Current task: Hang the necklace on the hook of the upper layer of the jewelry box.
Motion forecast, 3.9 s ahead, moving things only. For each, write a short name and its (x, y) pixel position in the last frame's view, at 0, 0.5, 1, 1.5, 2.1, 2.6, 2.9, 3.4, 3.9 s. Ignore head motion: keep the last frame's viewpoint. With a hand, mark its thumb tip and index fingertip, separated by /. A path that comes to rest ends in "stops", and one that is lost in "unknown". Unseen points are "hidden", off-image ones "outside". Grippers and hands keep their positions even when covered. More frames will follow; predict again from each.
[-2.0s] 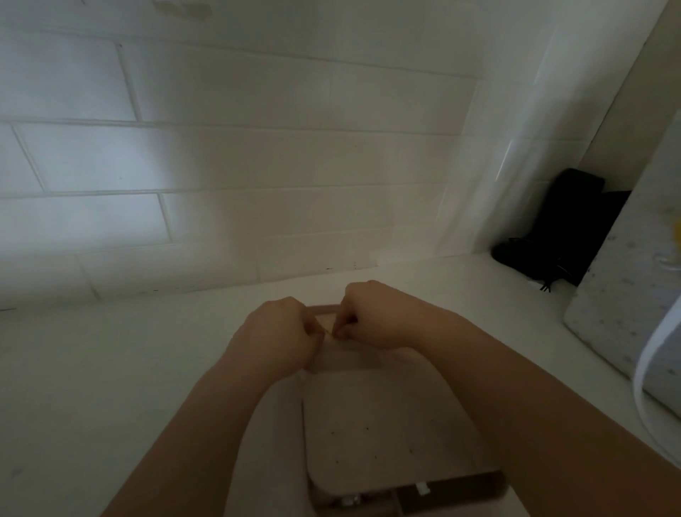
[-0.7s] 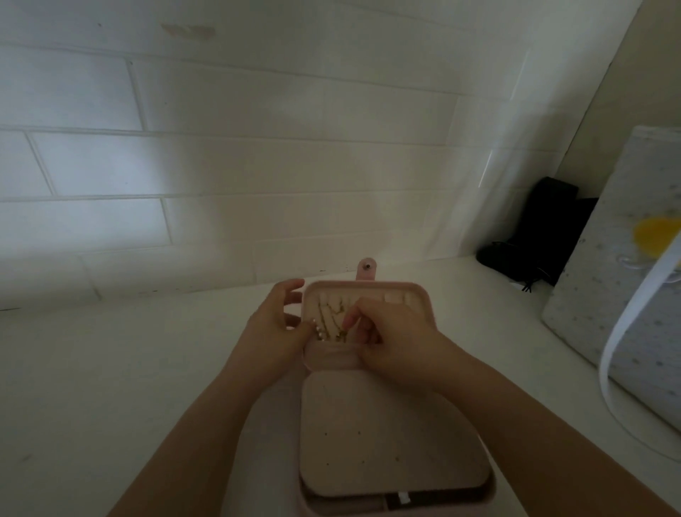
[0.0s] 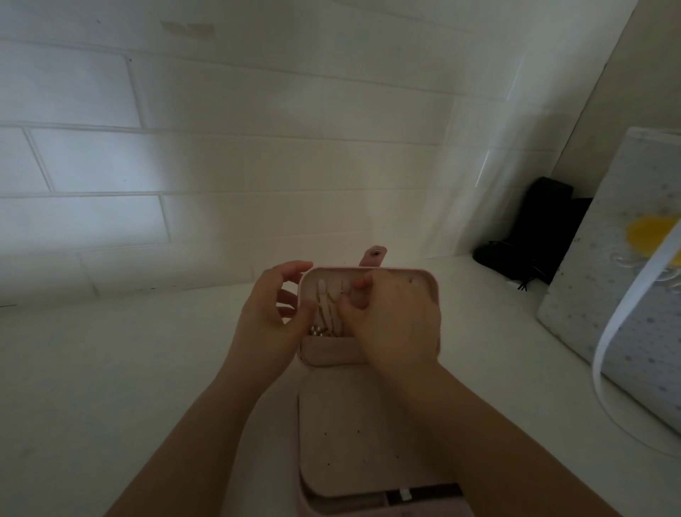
pink jewelry box: (372, 397) (371, 397) (370, 393) (370, 393) (370, 417) (368, 397) (377, 406) (408, 450) (408, 450)
gold necklace: (325, 318) (324, 319) (327, 314) (324, 314) (320, 320) (314, 335) stops
left hand: (312, 296)/(314, 264) (314, 303)/(313, 264) (314, 308)/(311, 265) (320, 322)/(312, 266) (322, 299)/(312, 266) (324, 314)/(311, 267) (312, 320)/(301, 296) (404, 463)/(415, 461) outside
right hand: (341, 283)/(352, 274) (347, 281)/(358, 295) (334, 276)/(340, 282) (348, 323)/(341, 326) (317, 358)/(315, 340) (362, 336)/(347, 325) (386, 338)/(375, 322) outside outside

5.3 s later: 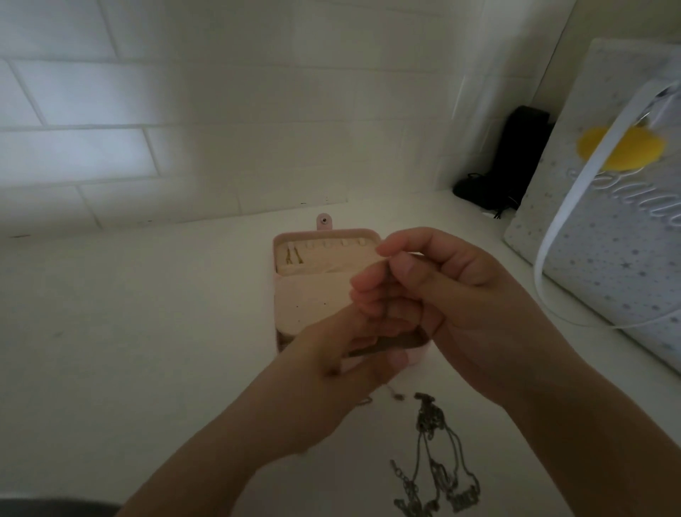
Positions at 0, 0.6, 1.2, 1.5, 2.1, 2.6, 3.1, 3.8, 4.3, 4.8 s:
dark silver chain necklace: (385, 309) (359, 369) (373, 340) (372, 337) (383, 296) (334, 225) (324, 238) (311, 262) stops
left hand: (413, 352)/(425, 327) (350, 361)/(370, 379) (334, 340)/(341, 366) (326, 326)/(337, 336) (358, 259)/(364, 278) (331, 245)/(343, 217) (326, 213)/(329, 217) (296, 231)/(302, 231) (296, 233)/(295, 232) (296, 229)/(292, 233)
right hand: (394, 260)/(375, 258) (362, 377)/(361, 372) (393, 329)/(401, 350) (414, 342)/(412, 357) (389, 307)/(361, 317) (326, 191)/(324, 205) (316, 197)/(313, 205) (323, 217)/(322, 223) (322, 233)/(317, 234) (324, 222)/(317, 225)

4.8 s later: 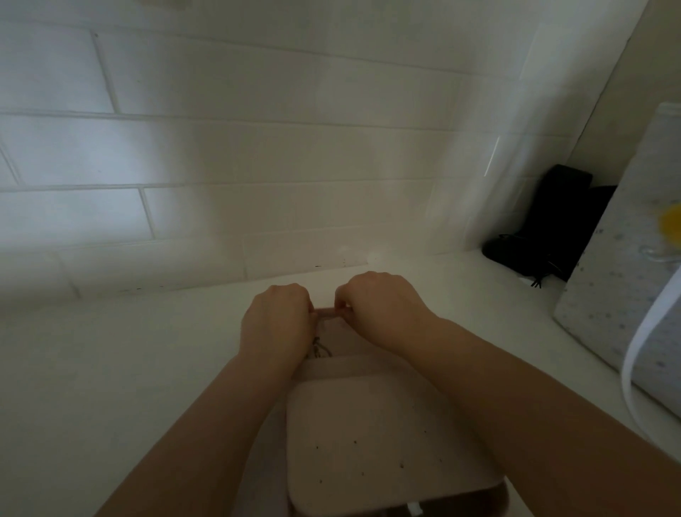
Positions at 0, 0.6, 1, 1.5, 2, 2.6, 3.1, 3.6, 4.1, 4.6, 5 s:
dark silver chain necklace: (321, 342) (328, 343) (336, 342) (332, 343) (339, 313) (333, 344) stops
left hand: (311, 305)/(306, 308) (325, 324)/(330, 326) (322, 332)/(346, 339) (294, 313)/(287, 298) (302, 277)/(303, 259) (296, 286)/(298, 277) (299, 295)/(297, 281) outside outside outside outside/(333, 507)
right hand: (345, 297)/(336, 299) (340, 317)/(337, 319) (343, 328)/(323, 325) (357, 327)/(334, 334) (352, 323)/(323, 309) (397, 314)/(368, 311) (407, 363)/(390, 352) outside outside outside outside

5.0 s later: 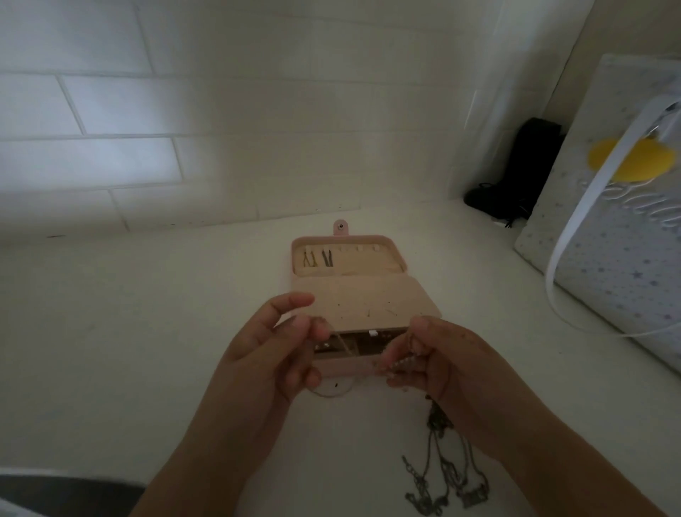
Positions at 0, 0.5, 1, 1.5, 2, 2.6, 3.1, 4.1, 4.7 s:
light silver chain necklace: (351, 357) (391, 340) (370, 309) (377, 245) (346, 231) (346, 239) (347, 253) (345, 258) (348, 246)
left hand: (309, 326)/(320, 306) (313, 322)/(323, 329) (371, 329)/(385, 332) (396, 225)/(392, 237) (367, 196)/(373, 203) (336, 229)/(328, 237) (337, 240)/(332, 239) (326, 250)/(346, 260) (297, 212)/(309, 209)
right hand: (420, 324)/(407, 359) (473, 291)/(448, 305) (405, 265)/(389, 268) (408, 258)/(395, 253) (365, 193)/(352, 201) (354, 232)/(358, 236) (350, 242)/(352, 243) (360, 245)/(340, 249) (366, 231)/(346, 233)

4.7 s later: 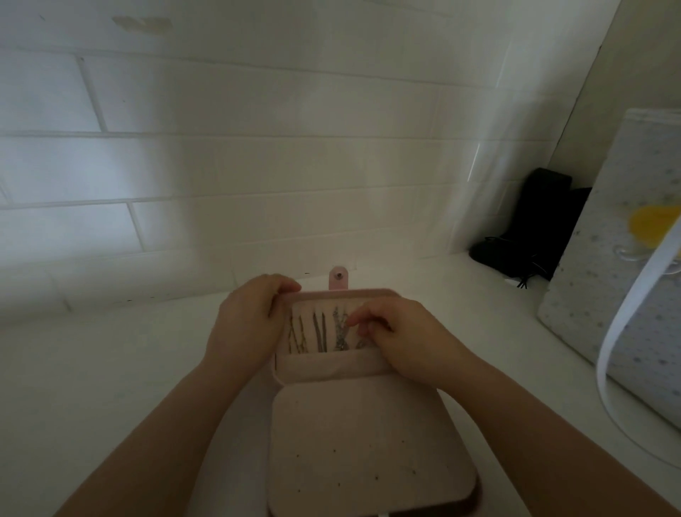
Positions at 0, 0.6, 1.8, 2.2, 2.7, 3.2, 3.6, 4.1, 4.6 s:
pink jewelry box: (364, 410) (364, 415) outside stops
light silver chain necklace: (344, 332) (356, 319) (339, 354) stops
silver heart pendant necklace: outside outside outside outside outside outside outside (453, 512) outside
left hand: (280, 289)/(296, 283) (280, 280)/(301, 264) (335, 318)/(354, 304) outside outside outside outside outside (371, 506)/outside
right hand: (366, 315)/(341, 317) (367, 362)/(336, 355) (393, 365)/(370, 357) outside outside outside outside outside outside

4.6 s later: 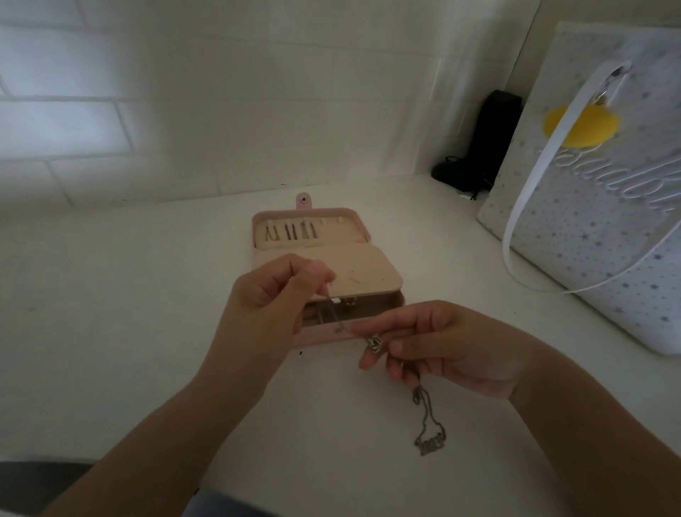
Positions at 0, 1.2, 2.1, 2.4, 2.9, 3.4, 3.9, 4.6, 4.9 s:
silver heart pendant necklace: (349, 325) (365, 328) (320, 304) (356, 322) (344, 373) (378, 236) (392, 267) (378, 284) (374, 301)
silver nameplate necklace: (428, 414) (428, 414) (427, 403) (424, 396) stops
left hand: (316, 264)/(331, 296) (337, 310)/(336, 321) (323, 285)/(333, 292) (359, 288)/(377, 316) (339, 232)/(367, 253) (314, 265)/(333, 285) (399, 306)/(392, 310) (348, 347)/(343, 356) (346, 374)/(338, 386)
right hand: (387, 352)/(350, 335) (391, 308)/(377, 338) (391, 329)/(376, 346) (369, 285)/(343, 283) (363, 262)/(298, 334) (395, 233)/(371, 242) (392, 215)/(371, 213) (419, 196)/(400, 194) (408, 194)/(391, 192)

